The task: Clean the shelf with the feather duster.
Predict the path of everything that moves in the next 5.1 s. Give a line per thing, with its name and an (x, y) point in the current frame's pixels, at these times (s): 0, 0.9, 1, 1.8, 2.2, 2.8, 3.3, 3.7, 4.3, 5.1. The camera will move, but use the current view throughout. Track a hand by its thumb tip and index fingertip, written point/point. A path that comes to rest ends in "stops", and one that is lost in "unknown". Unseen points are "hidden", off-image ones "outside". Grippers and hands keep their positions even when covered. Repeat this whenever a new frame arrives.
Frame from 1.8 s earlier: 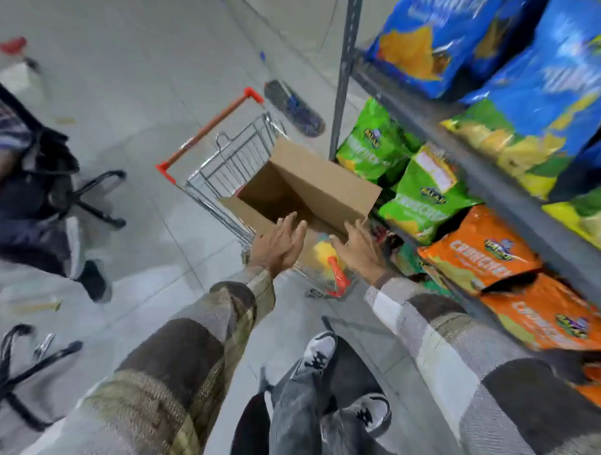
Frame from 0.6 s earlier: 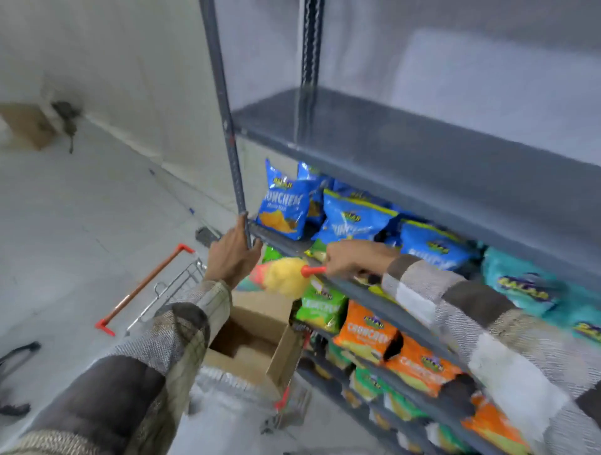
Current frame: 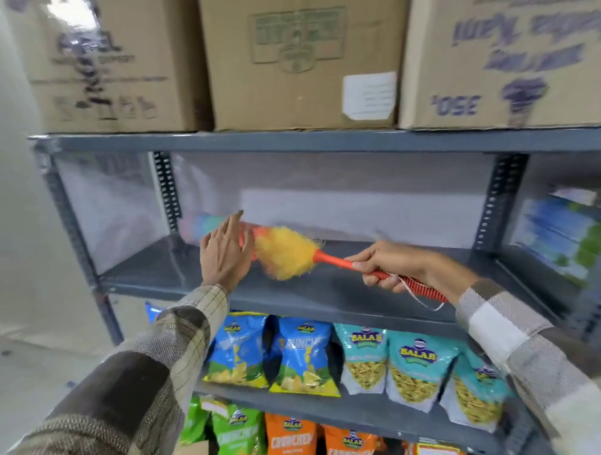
rainbow feather duster with red handle: (285, 252) (486, 287) (508, 298) (331, 291) (390, 274) (283, 284) (258, 282) (286, 236) (270, 279) (269, 210)
left hand: (247, 229)/(241, 212) (353, 282)/(352, 260) (351, 285)/(350, 264) (321, 280)/(323, 254) (273, 271)/(279, 251) (254, 276)/(258, 253) (255, 274)/(254, 250) (239, 257)/(234, 233) (254, 257)/(258, 238) (250, 258)/(251, 236)
right hand: (357, 267)/(338, 264) (532, 366)/(512, 319) (548, 380)/(532, 325) (332, 350)/(333, 319) (421, 345)/(412, 312) (297, 344)/(297, 309) (277, 315)/(267, 305) (344, 270)/(333, 261) (308, 267)/(303, 272) (313, 224)/(308, 222)

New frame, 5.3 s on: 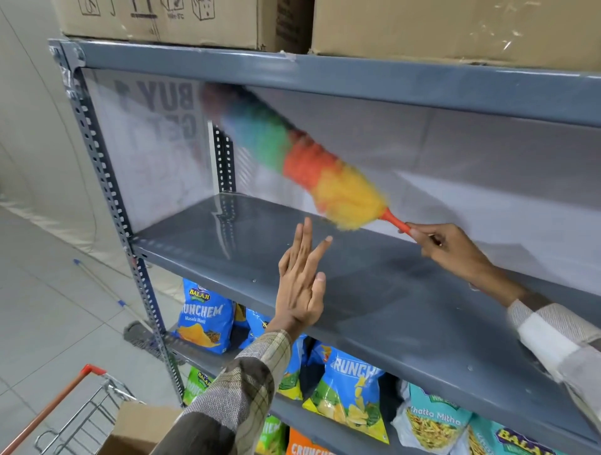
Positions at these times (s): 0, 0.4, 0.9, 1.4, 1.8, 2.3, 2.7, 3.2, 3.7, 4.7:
rainbow feather duster with red handle: (346, 195) (326, 263) (351, 248) (397, 306) (326, 280) (310, 218) (314, 260) (344, 206) (336, 260) (335, 270)
left hand: (319, 267)/(326, 233) (317, 265)/(323, 231) (313, 259)/(321, 233) (274, 254)/(280, 228) (272, 253)/(267, 218) (274, 255)/(276, 224) (277, 252)/(280, 222) (279, 251)/(283, 226) (281, 252)/(281, 226) (288, 251)/(281, 219)
right hand: (410, 235)/(396, 234) (372, 273)/(369, 288) (408, 307)/(395, 312) (463, 388)/(429, 322) (363, 330)/(356, 308) (374, 266)/(359, 251) (375, 270)/(367, 277) (398, 219)/(389, 217) (402, 267)/(393, 275) (402, 282)/(394, 292)

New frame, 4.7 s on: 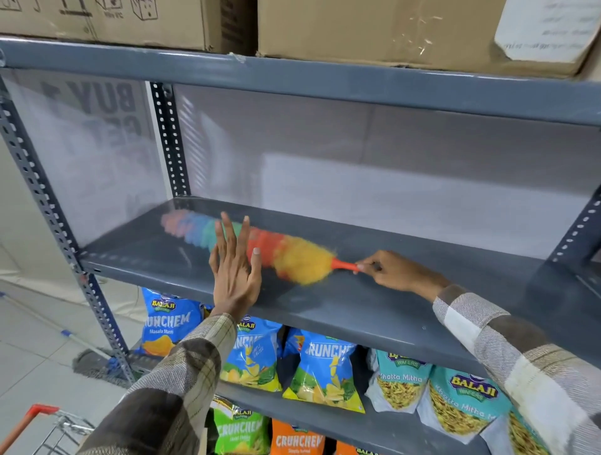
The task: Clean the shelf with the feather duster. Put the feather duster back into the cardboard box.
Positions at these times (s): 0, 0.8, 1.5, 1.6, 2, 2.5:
rainbow feather duster with red handle: (300, 260) (286, 256) (204, 356) (184, 386) outside outside
left hand: (254, 246)/(243, 216) (246, 247)/(238, 220) (112, 344)/(101, 320) (97, 369)/(85, 351) outside outside
right hand: (361, 263)/(355, 273) (341, 287)/(331, 295) (276, 394)/(267, 404) (261, 425)/(253, 426) outside outside

